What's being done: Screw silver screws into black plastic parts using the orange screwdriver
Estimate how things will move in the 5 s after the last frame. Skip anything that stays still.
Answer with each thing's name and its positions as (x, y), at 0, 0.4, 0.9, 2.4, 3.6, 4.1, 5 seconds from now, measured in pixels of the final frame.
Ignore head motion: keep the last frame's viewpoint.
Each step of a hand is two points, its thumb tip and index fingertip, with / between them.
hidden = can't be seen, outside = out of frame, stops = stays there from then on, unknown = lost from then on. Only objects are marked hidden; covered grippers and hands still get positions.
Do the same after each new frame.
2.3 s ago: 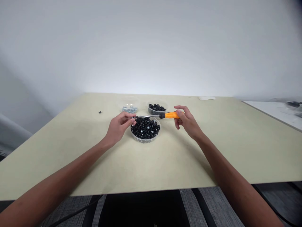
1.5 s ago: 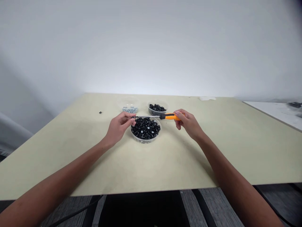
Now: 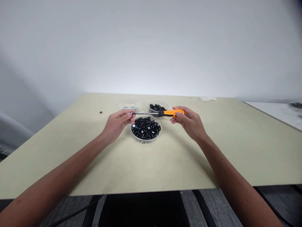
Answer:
orange and black screwdriver: (161, 113) (161, 113) (162, 115) (163, 115) (165, 114) (169, 114) (165, 127)
small black plastic part with screw: (132, 113) (132, 114) (134, 116) (133, 115) (134, 117) (132, 116) (140, 121)
left hand: (132, 114)/(135, 112) (132, 114)/(135, 112) (134, 117)/(135, 116) (133, 114)/(136, 113) (136, 118)/(136, 116) (134, 118)/(133, 113) (138, 123)/(140, 122)
right hand: (177, 113)/(173, 109) (177, 113)/(174, 108) (176, 117)/(176, 109) (176, 117)/(177, 113) (180, 110)/(177, 108) (185, 109)/(184, 108) (173, 133)/(172, 129)

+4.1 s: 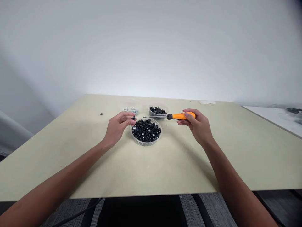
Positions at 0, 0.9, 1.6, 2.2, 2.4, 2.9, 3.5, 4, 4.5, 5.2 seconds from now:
orange and black screwdriver: (170, 117) (165, 130) stops
large clear tub of black parts with screws: (146, 132) (146, 132) (146, 132) (146, 132) (146, 132) (146, 132) (146, 132) (147, 122) (142, 130) (143, 132)
small black plastic part with screw: (134, 118) (140, 124) hidden hidden hidden hidden hidden hidden hidden hidden
left hand: (135, 120)/(135, 116) (139, 125)/(141, 125) (140, 122)/(140, 124) (140, 122)/(140, 124) (142, 125)/(142, 125) (139, 121)/(140, 122) (135, 124)/(136, 127) (133, 118)/(134, 121) (131, 124)/(132, 128) (132, 115)/(133, 112)
right hand: (186, 113)/(184, 112) (174, 136)/(172, 132) (170, 134)/(168, 130) (168, 122)/(166, 121) (164, 117)/(163, 116) (158, 114)/(156, 114) (158, 127)/(160, 125) (159, 116)/(153, 114) unknown

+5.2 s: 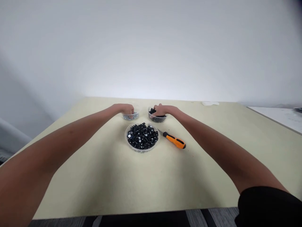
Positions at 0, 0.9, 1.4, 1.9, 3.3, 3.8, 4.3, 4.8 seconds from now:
small black plastic part: hidden (156, 109) (148, 110) (148, 120) (145, 119) (145, 120) stops
left hand: (132, 118)/(133, 115) (132, 107)/(135, 109) (137, 110)/(141, 110) (143, 120)/(144, 120) (144, 121)/(144, 120) (144, 122)/(143, 121) (146, 123)/(145, 121) (145, 124)/(144, 122)
right hand: (151, 118)/(154, 110) (156, 110)/(156, 109) (150, 110)/(150, 108) (149, 121)/(148, 116) (146, 120)/(149, 119) (146, 121)/(148, 121) (146, 124)/(147, 122) (146, 125)/(148, 123)

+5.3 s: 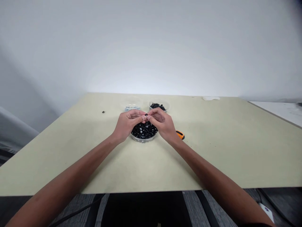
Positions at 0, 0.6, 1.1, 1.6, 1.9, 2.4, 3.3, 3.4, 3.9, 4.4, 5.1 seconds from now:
orange and black screwdriver: (179, 134) (179, 134) (179, 134) (174, 125) (169, 106) (166, 112) stops
small black plastic part: (146, 115) (144, 113) (141, 114) (134, 111) (134, 109) (137, 109) (138, 112) stops
small silver screw: (145, 117) (145, 115) (143, 114) (137, 110) (136, 109) (139, 109) (140, 112) stops
left hand: (147, 117)/(146, 116) (145, 115)/(144, 114) (144, 116)/(145, 114) (139, 112)/(137, 112) (138, 110)/(136, 109) (139, 110)/(138, 109) (140, 113)/(137, 113) stops
right hand: (148, 117)/(149, 117) (147, 115)/(146, 114) (154, 115)/(154, 109) (187, 125)/(185, 123) (183, 106)/(183, 104) (177, 111)/(176, 110) (178, 110)/(175, 110) (178, 111)/(174, 110) (177, 113)/(174, 110) (177, 112)/(174, 111) (178, 112)/(175, 109)

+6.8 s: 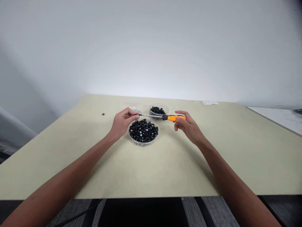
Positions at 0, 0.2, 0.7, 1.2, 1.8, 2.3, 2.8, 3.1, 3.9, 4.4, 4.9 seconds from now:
left hand: (140, 116)/(137, 117) (140, 117)/(137, 117) (139, 116)/(136, 117) (139, 116)/(136, 117) (139, 117)/(136, 118) (138, 116)/(136, 116) (139, 117)/(136, 118) (139, 117)/(136, 118) (139, 117)/(136, 118) (138, 116)/(136, 117) (134, 113)/(132, 114)
right hand: (177, 117)/(175, 113) (178, 116)/(175, 112) (178, 116)/(174, 113) (178, 117)/(175, 112) (180, 115)/(175, 112) (177, 117)/(176, 111) (180, 114)/(177, 113) (179, 115)/(176, 113) (178, 117)/(176, 112) (179, 115)/(175, 114) (172, 112)/(171, 109)

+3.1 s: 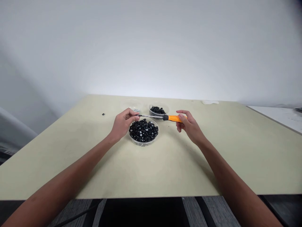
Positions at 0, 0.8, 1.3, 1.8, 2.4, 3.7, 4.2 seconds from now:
orange and black screwdriver: (166, 117) (164, 117) (165, 117) (159, 115) (161, 118) (153, 115) (152, 115)
small black plastic part: (138, 115) (137, 115) (137, 115) (132, 112) (133, 115) (125, 115) (124, 116)
small silver screw: (139, 115) (139, 115) (138, 115) (134, 112) (135, 115) (126, 115) (125, 116)
left hand: (138, 117)/(136, 118) (139, 117)/(136, 118) (138, 116)/(135, 117) (134, 113)/(132, 114) (135, 116)/(133, 117) (126, 116)/(124, 117) (126, 117)/(125, 117)
right hand: (179, 115)/(176, 113) (178, 116)/(176, 112) (179, 115)/(176, 114) (172, 112)/(171, 108) (175, 115)/(172, 112) (165, 112)/(164, 109) (167, 110)/(165, 115)

